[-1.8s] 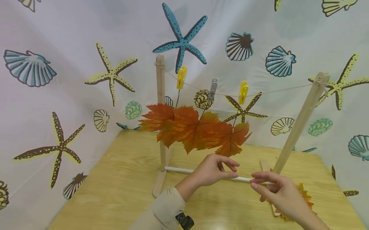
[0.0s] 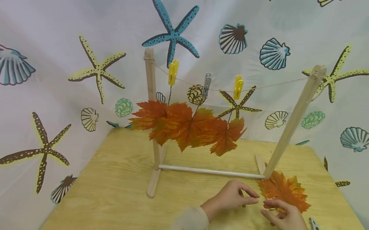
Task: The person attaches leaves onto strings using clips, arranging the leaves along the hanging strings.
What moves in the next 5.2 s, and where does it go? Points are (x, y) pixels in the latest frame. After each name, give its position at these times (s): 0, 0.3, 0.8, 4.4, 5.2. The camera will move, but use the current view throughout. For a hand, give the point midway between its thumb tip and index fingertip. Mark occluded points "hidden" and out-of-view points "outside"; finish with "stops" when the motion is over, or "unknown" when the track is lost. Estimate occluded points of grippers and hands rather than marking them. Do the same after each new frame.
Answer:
orange maple leaf: (284, 191) (284, 191) (284, 191) (301, 175) (302, 169)
gray clothespin: (314, 224) (314, 224) hidden hidden (329, 195)
left hand: (241, 190) (249, 196) (267, 204) (296, 195) (299, 175)
right hand: (245, 196) (253, 202) (274, 204) unknown

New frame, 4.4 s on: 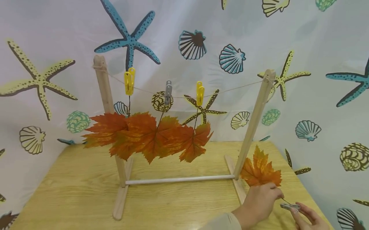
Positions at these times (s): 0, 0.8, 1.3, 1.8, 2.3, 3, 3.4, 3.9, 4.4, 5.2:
orange maple leaf: (261, 173) (259, 169) (264, 184) (259, 186) (240, 181) (231, 168) (231, 162) (231, 152) (235, 146) (234, 137)
gray clothespin: hidden (285, 186) (279, 177) (278, 173) (263, 168) (251, 144) (245, 127) (244, 109) (248, 96) (244, 83)
left hand: (261, 189) (261, 171) (255, 166) (248, 164) (229, 155) (223, 143) (220, 135) (220, 126) (223, 118) (221, 108)

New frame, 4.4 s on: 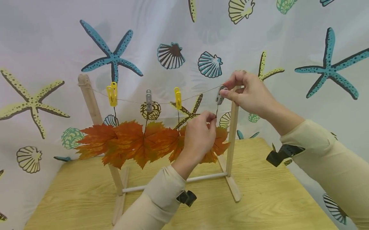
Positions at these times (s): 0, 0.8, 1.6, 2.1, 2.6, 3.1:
orange maple leaf: (217, 143) (215, 135) (214, 136) (213, 136) (206, 134) (206, 134)
gray clothespin: (221, 96) (214, 85) (212, 86) stops
left hand: (203, 118) (200, 109) (199, 110) (198, 113) (189, 119) (182, 126)
right hand: (210, 96) (204, 87) (199, 85) (197, 86) (200, 90) (209, 96)

